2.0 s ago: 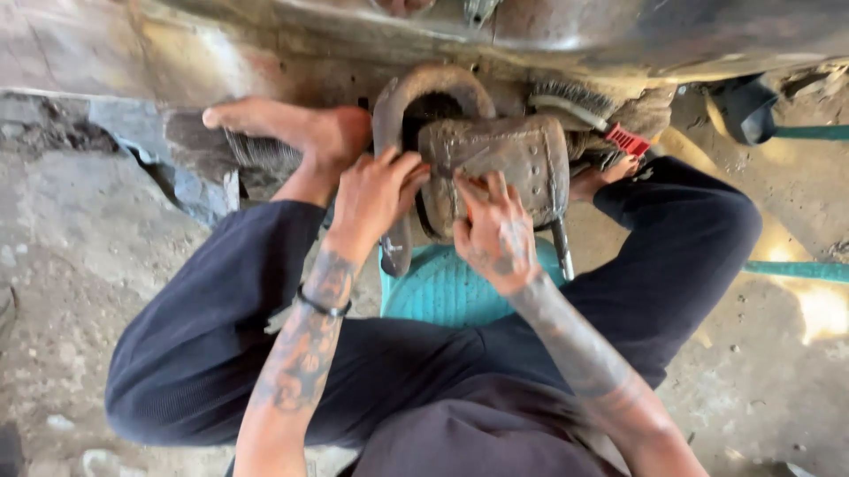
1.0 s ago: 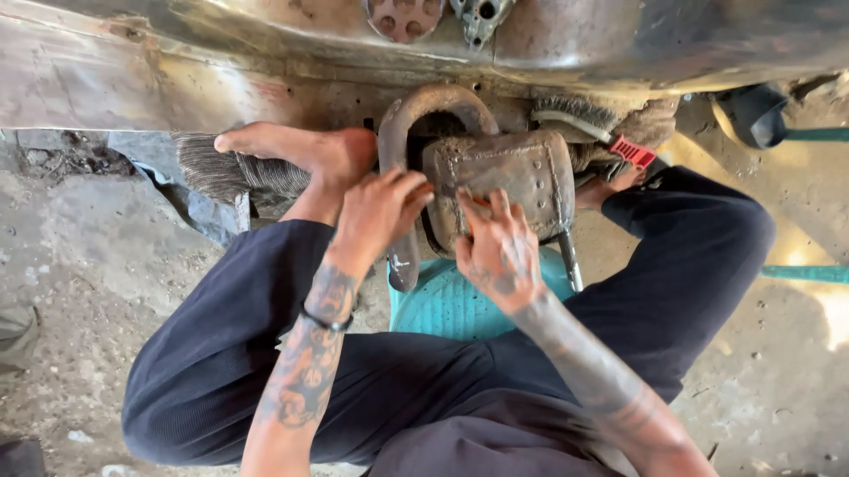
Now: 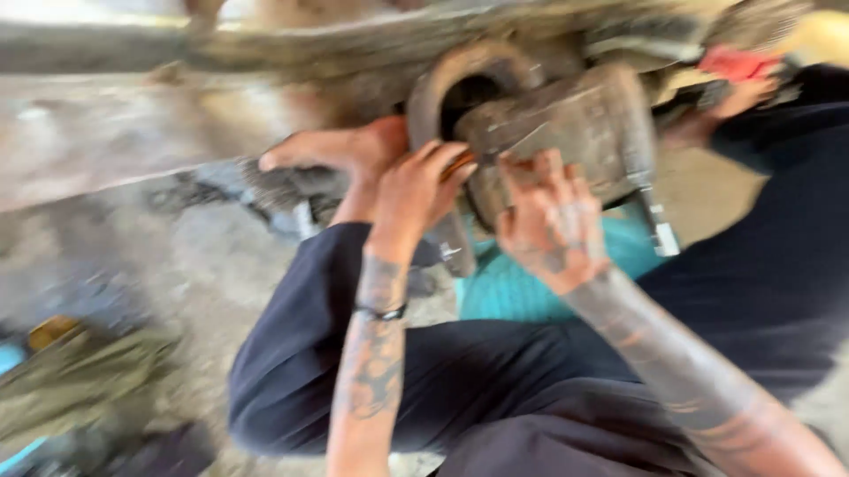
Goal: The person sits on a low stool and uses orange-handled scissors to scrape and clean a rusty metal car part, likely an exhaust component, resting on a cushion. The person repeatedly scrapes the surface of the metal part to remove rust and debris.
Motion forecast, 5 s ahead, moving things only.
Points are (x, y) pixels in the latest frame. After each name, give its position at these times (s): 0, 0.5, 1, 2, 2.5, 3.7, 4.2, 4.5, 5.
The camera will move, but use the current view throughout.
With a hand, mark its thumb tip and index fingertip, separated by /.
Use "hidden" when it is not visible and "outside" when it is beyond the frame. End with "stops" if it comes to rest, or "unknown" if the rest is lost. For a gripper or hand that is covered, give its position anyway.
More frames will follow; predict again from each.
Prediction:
orange-handled scissors: (488, 158) (483, 155) (485, 158) (515, 167) (509, 147) (522, 126) (523, 129) (533, 124) (535, 116)
left hand: (472, 172)/(470, 147) (467, 167)/(460, 155) (467, 165)/(464, 154) (494, 182)/(475, 169) (492, 158)/(466, 165) (502, 140)/(475, 157) (504, 141)/(473, 159) (520, 136)/(490, 160) (520, 135)/(487, 155)
right hand: (502, 200)/(498, 154) (520, 204)/(494, 159) (525, 215)/(497, 160) (560, 224)/(532, 170) (554, 194)/(523, 148) (567, 156)/(565, 156) (565, 165)/(545, 146) (571, 155)/(569, 153) (584, 131)/(569, 120)

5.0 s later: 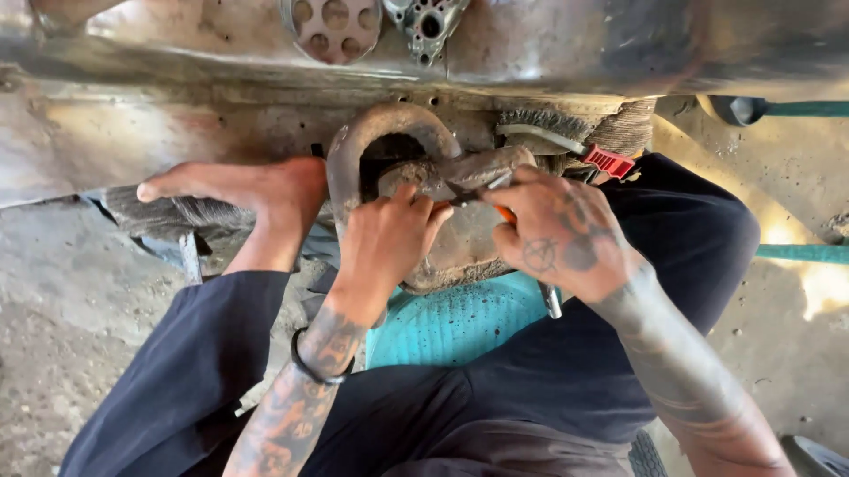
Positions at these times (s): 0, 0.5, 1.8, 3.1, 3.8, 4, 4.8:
orange-handled scissors: (466, 197) (459, 204) (453, 182) (453, 162) stops
left hand: (451, 211)/(418, 223) (440, 218)/(411, 225) (439, 191)/(410, 201) (433, 172)/(409, 187) (427, 162)/(404, 176) (429, 175)/(406, 184) (433, 160)/(407, 176)
right hand: (509, 224)/(495, 205) (499, 243)/(486, 227) (485, 219)/(472, 194) (496, 174)/(488, 169) (471, 160)/(469, 158) (478, 158)/(473, 152) (470, 164)/(462, 142)

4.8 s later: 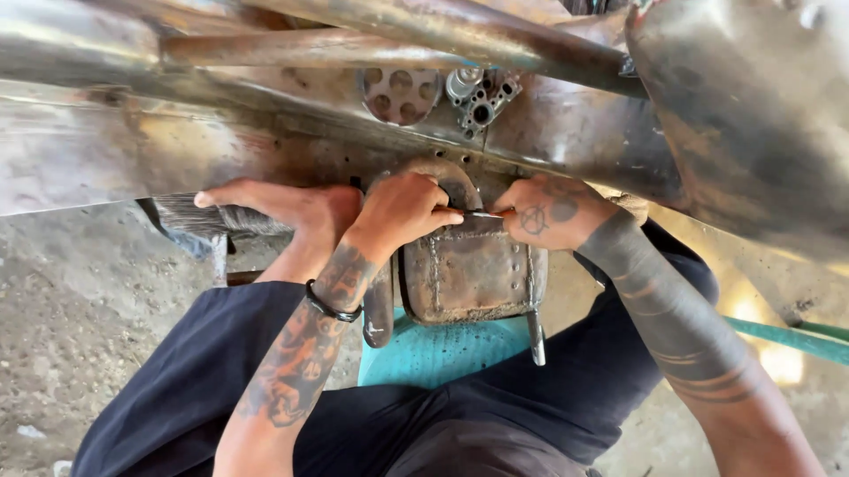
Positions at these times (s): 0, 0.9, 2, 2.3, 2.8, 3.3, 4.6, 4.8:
orange-handled scissors: (479, 215) (484, 212) (478, 262) (480, 250) (474, 250) (470, 239) (474, 264) (477, 265)
left hand: (461, 210)/(434, 218) (460, 214)/(441, 216) (457, 267)/(443, 255) (463, 257)/(442, 256) (456, 255)/(437, 256) (451, 244)/(432, 240) (453, 269)/(436, 263) (451, 273)/(438, 265)
right hand: (495, 228)/(490, 201) (511, 230)/(503, 210) (510, 302)/(493, 268) (516, 277)/(496, 255) (509, 281)/(493, 265) (503, 269)/(490, 248) (513, 295)/(498, 271) (512, 301)/(495, 273)

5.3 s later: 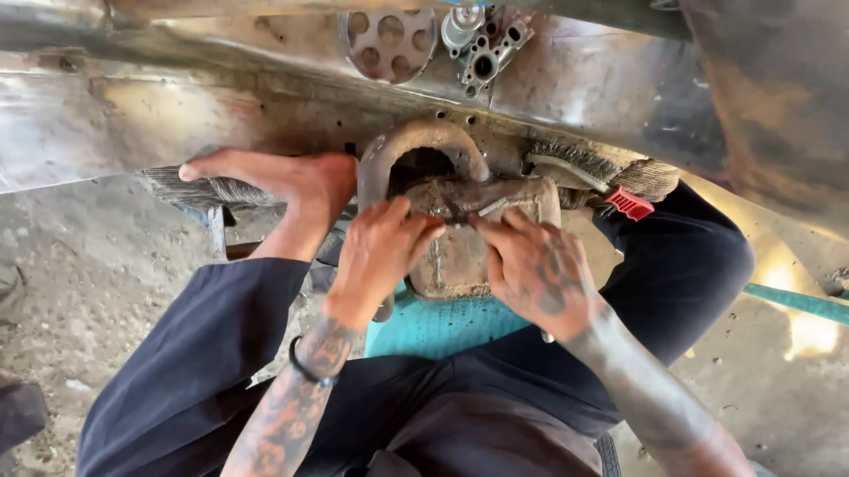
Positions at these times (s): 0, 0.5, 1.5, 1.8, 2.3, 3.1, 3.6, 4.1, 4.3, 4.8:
orange-handled scissors: (458, 219) (459, 228) (443, 218) (437, 201) (455, 222) (460, 223) (457, 226) (451, 222) (445, 231) (431, 228)
left hand: (441, 228)/(421, 229) (439, 236)/(415, 240) (429, 232)/(411, 232) (421, 213)/(394, 220) (438, 231)/(416, 241) (444, 230)/(422, 232) (445, 235)/(423, 242) (434, 232)/(410, 235) (428, 244)/(407, 243) (418, 237)/(398, 237)
right hand: (493, 250)/(480, 238) (493, 260)/(486, 246) (471, 257)/(453, 226) (458, 230)/(452, 210) (493, 257)/(477, 236) (493, 258)/(484, 239) (494, 258)/(481, 239) (489, 253)/(477, 233) (481, 261)/(463, 239) (466, 260)/(448, 231)

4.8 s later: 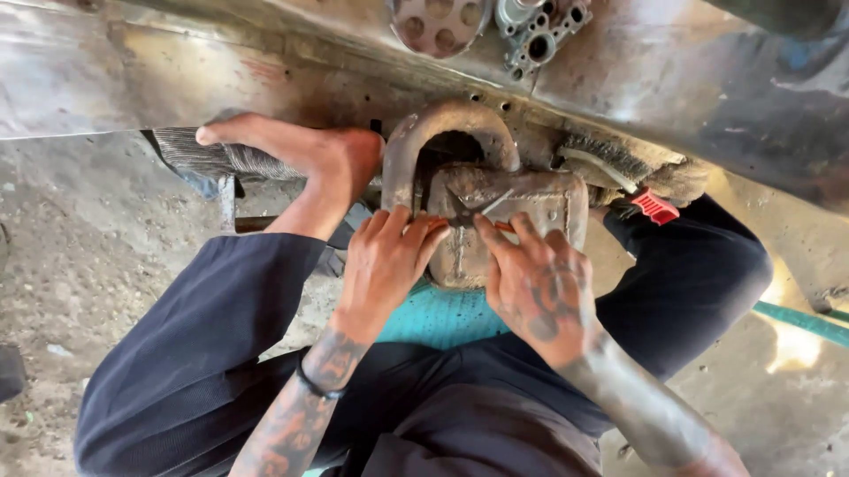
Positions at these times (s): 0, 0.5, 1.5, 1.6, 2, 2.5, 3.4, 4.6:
orange-handled scissors: (463, 219) (466, 249) (465, 184) (464, 190) (468, 179) (473, 217) (493, 296) (477, 248)
left hand: (447, 227)/(425, 225) (435, 265)/(430, 264) (410, 257)/(393, 215) (413, 259)/(395, 214) (406, 258)/(394, 218) (403, 265)/(388, 221) (409, 274)/(377, 219) (411, 273)/(380, 224)
right hand: (499, 254)/(482, 223) (508, 274)/(493, 255) (479, 209)/(492, 199) (478, 198)/(490, 188) (478, 197)/(488, 191) (483, 229)/(485, 217) (480, 314)/(492, 293) (465, 267)/(470, 263)

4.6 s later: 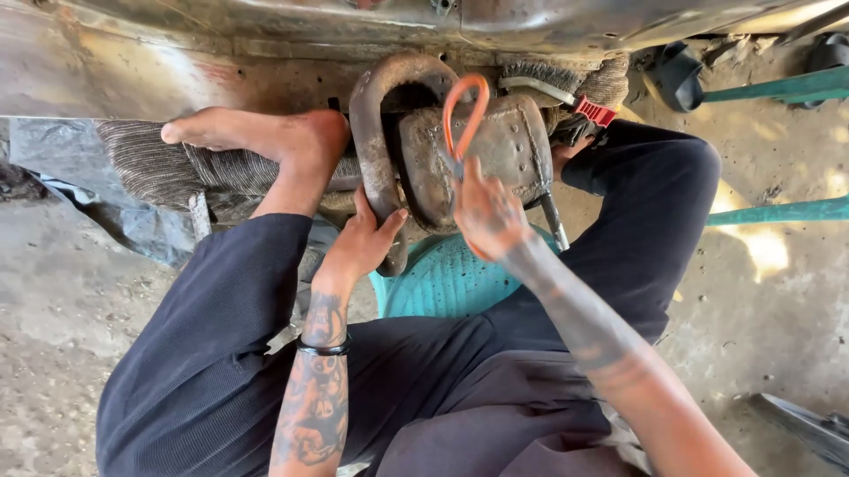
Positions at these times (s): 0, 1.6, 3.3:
orange-handled scissors: (459, 162) (439, 140) (417, 140)
right hand: (454, 180)/(457, 183) (453, 154)/(460, 159) (450, 112)/(471, 123)

